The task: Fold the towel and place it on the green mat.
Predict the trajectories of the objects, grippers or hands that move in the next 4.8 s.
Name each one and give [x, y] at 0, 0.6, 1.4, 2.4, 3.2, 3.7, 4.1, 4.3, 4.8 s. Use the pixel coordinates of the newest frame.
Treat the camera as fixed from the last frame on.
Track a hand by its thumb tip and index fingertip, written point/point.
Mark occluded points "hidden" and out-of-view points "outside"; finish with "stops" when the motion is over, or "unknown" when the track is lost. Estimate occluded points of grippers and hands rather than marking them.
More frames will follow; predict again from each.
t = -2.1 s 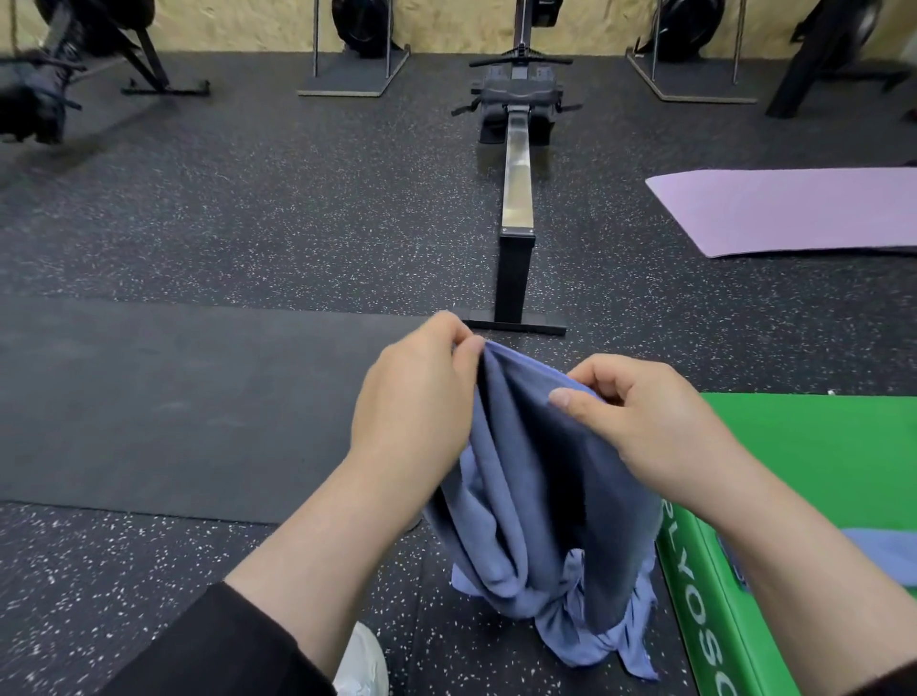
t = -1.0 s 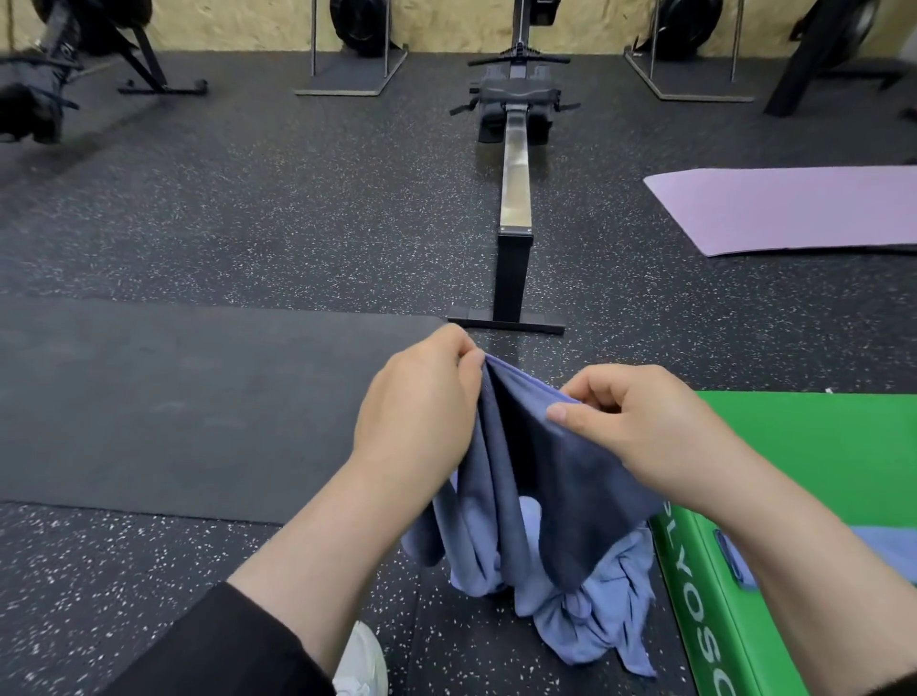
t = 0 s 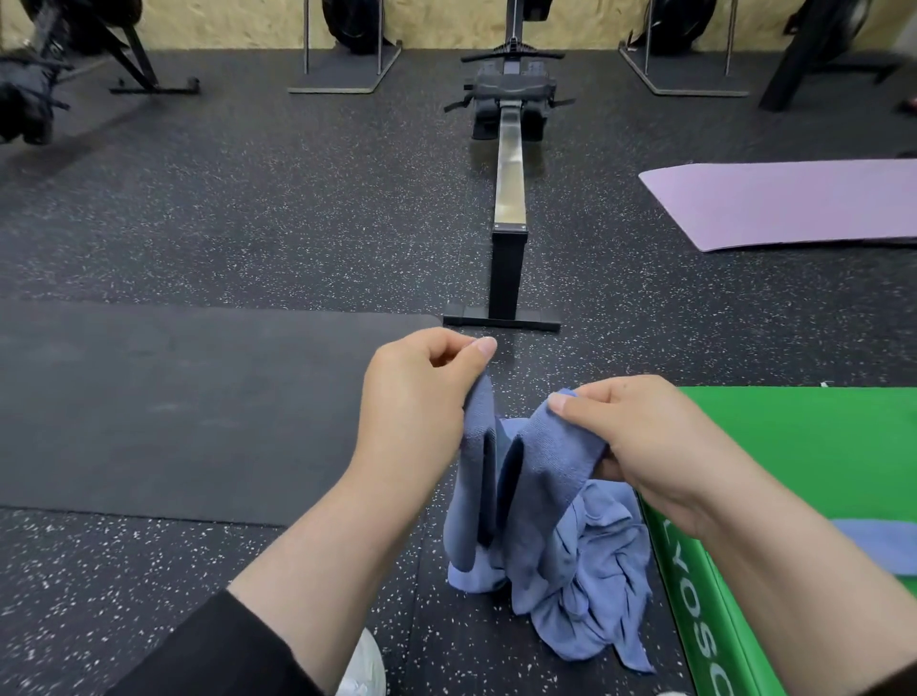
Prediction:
blue towel: [523, 481] [535, 464] [542, 497] [673, 464] [621, 486] [579, 463] [532, 460] [528, 454] [484, 477]
left hand: [491, 336]/[492, 365] [542, 393]/[560, 391] [532, 431]/[538, 415] [501, 512]/[503, 451] [451, 506]/[417, 513] [380, 400]/[372, 418] [353, 369]/[362, 381] [362, 357]/[371, 367] [451, 364]/[464, 377]
right hand: [546, 399]/[551, 436] [557, 408]/[512, 397] [578, 408]/[537, 419] [738, 346]/[704, 357] [782, 340]/[750, 345] [746, 395]/[723, 400] [725, 387]/[725, 387] [732, 393]/[722, 403] [646, 449]/[655, 401]

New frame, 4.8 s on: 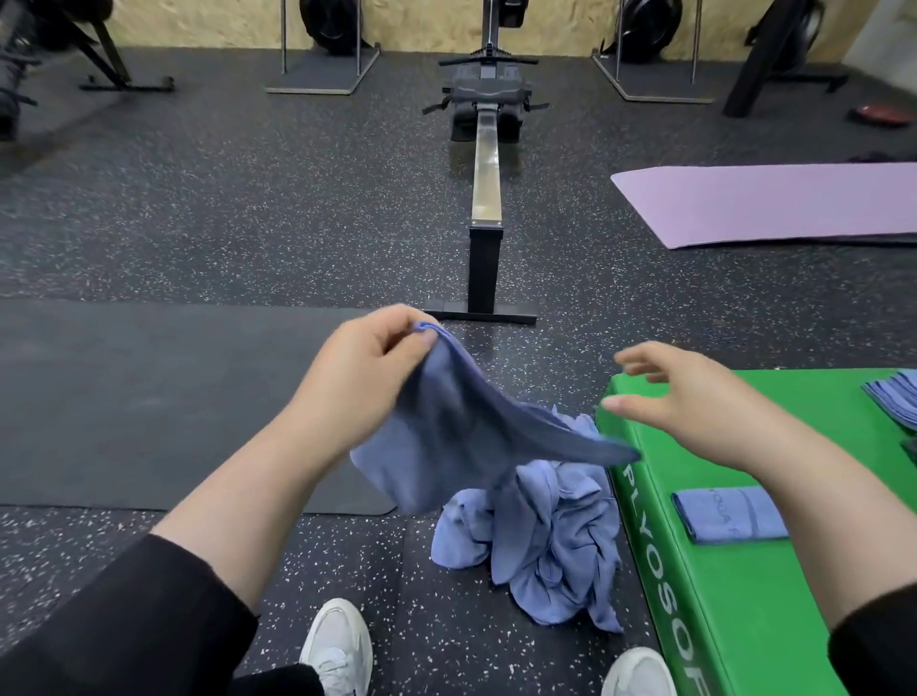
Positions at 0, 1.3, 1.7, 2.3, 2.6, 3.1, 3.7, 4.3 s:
blue towel: [458, 431] [507, 427] [503, 404] [487, 471] [482, 388] [492, 441] [505, 422] [504, 418]
left hand: [428, 332]/[440, 344] [357, 365]/[354, 388] [387, 332]/[370, 356] [492, 371]/[487, 389] [493, 381]/[492, 394] [478, 407]/[489, 375] [454, 372]/[422, 385] [461, 342]/[458, 357]
right hand: [601, 408]/[610, 368] [634, 326]/[621, 332] [638, 351]/[616, 350] [516, 372]/[508, 406] [494, 358]/[470, 383] [521, 379]/[491, 378] [565, 367]/[548, 376] [563, 335]/[571, 352]

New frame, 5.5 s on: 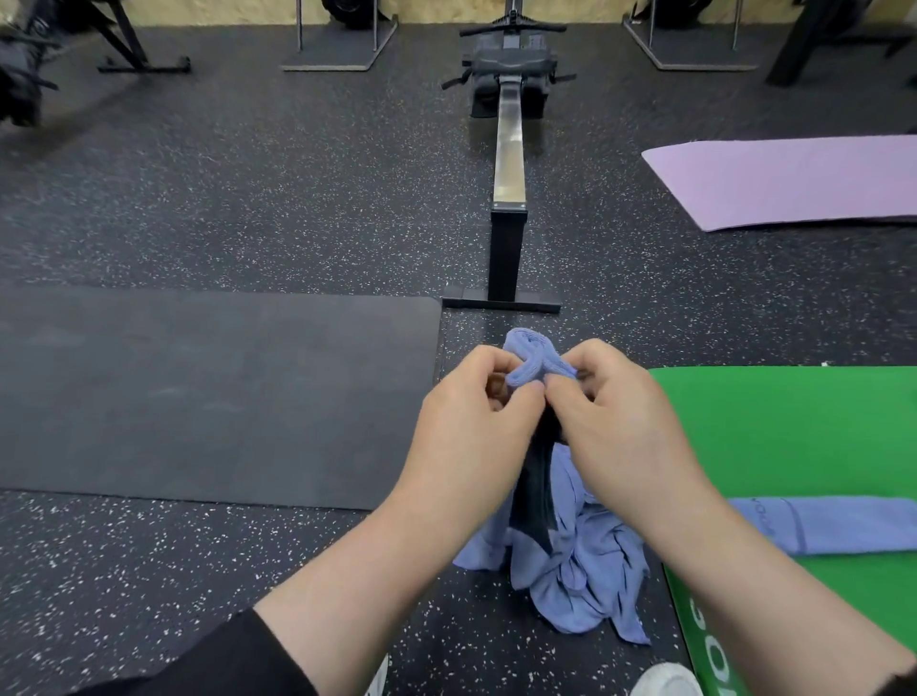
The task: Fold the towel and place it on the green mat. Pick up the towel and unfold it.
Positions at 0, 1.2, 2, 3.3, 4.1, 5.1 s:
blue towel: [536, 431] [621, 503] [629, 540] outside [911, 597] [761, 612]
left hand: [533, 385]/[539, 383] [564, 471]/[555, 431] [505, 551]/[477, 522] [771, 603]/[776, 586] [751, 623]/[765, 601] [496, 495]/[491, 500]
right hand: [549, 378]/[548, 393] [611, 321]/[609, 323] [763, 344]/[749, 348] outside [893, 601]/outside [562, 474]/[563, 469]

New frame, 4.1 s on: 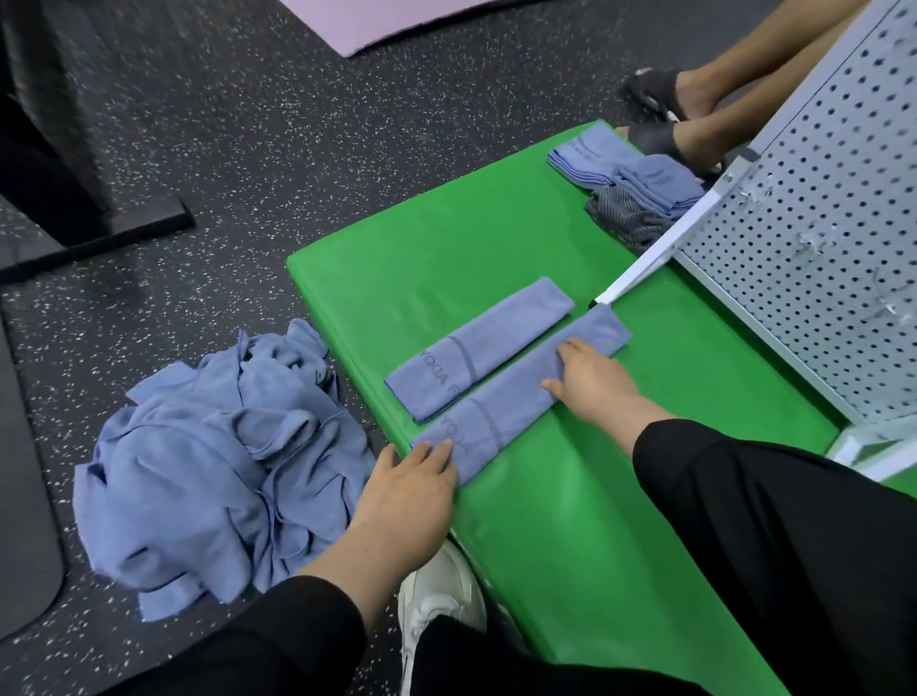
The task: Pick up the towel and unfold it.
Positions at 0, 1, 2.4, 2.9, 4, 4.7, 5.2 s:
blue towel: [519, 395] [338, 541] stops
blue towel: hidden [146, 497] hidden hidden hidden outside hidden
left hand: [438, 486]/[452, 450] [51, 566]/[65, 568] unknown
right hand: [547, 379]/[566, 350] [206, 448]/[213, 437] unknown

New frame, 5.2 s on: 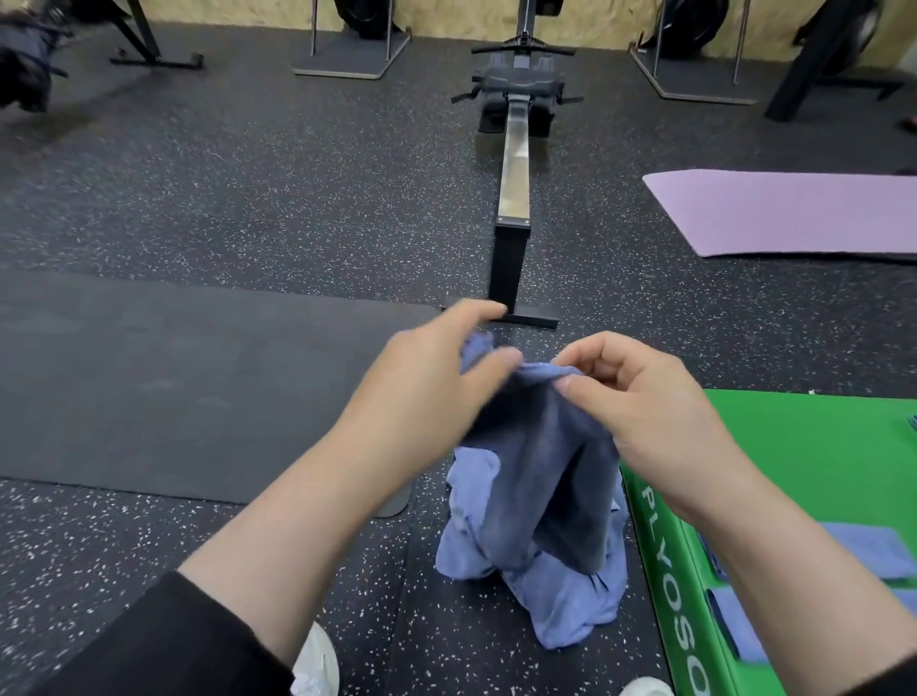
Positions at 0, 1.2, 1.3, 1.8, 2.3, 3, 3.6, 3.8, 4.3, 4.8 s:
blue towel: [542, 459] [494, 469] [482, 471] [495, 451] [487, 483] [502, 458] [512, 469] [526, 492] [527, 497] [527, 450]
left hand: [514, 352]/[509, 316] [437, 335]/[425, 358] [463, 353]/[465, 343] [433, 339]/[428, 358] [441, 326]/[393, 373] [510, 367]/[513, 399] [464, 369]/[492, 361] [501, 401]/[529, 387] [472, 466]/[484, 476] [300, 426]/[320, 433]
right hand: [555, 382]/[552, 375] [524, 406]/[526, 418] [525, 397]/[523, 410] [535, 393]/[582, 423] [540, 406]/[532, 414] [525, 389]/[499, 406] [547, 389]/[519, 399] [546, 404]/[522, 421] [610, 362]/[579, 374] [675, 359]/[648, 370]

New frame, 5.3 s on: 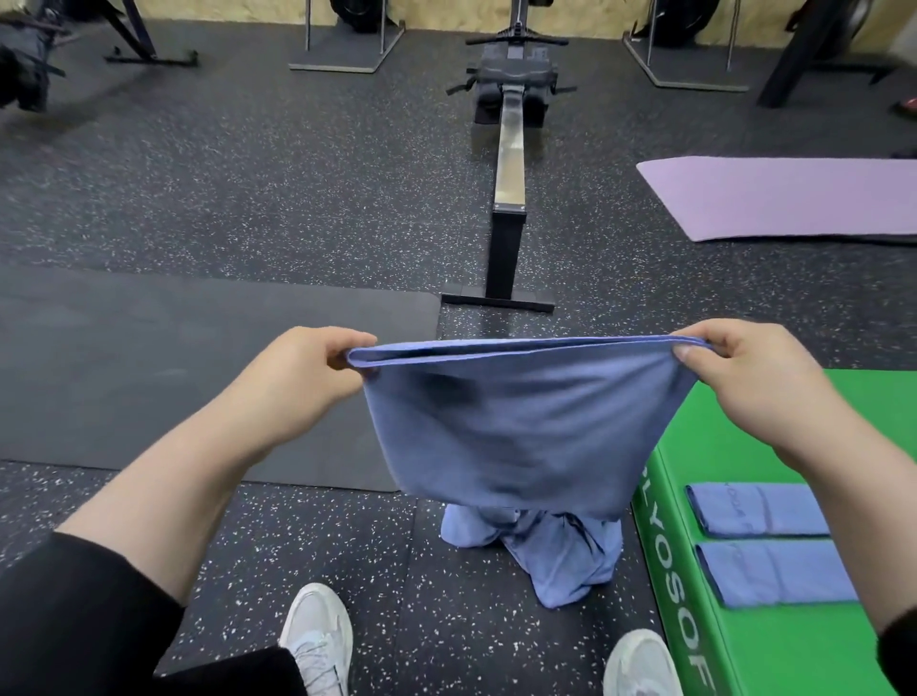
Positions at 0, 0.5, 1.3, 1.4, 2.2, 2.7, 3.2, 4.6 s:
blue towel: [519, 423] [517, 392] [421, 456] [433, 454] [517, 390] [516, 391] [495, 409] [482, 423]
left hand: [354, 373]/[376, 371] [364, 334]/[366, 355] [509, 354]/[488, 358] [502, 352]/[473, 358] [387, 391]/[365, 400] [391, 311]/[375, 341] [380, 300]/[385, 342] [453, 330]/[461, 346]
right hand: [677, 345]/[664, 356] [699, 332]/[684, 343] [482, 394]/[481, 381] [477, 386]/[482, 385] [629, 296]/[609, 307] [625, 317]/[626, 320] [616, 326]/[601, 346] [514, 351]/[500, 361]

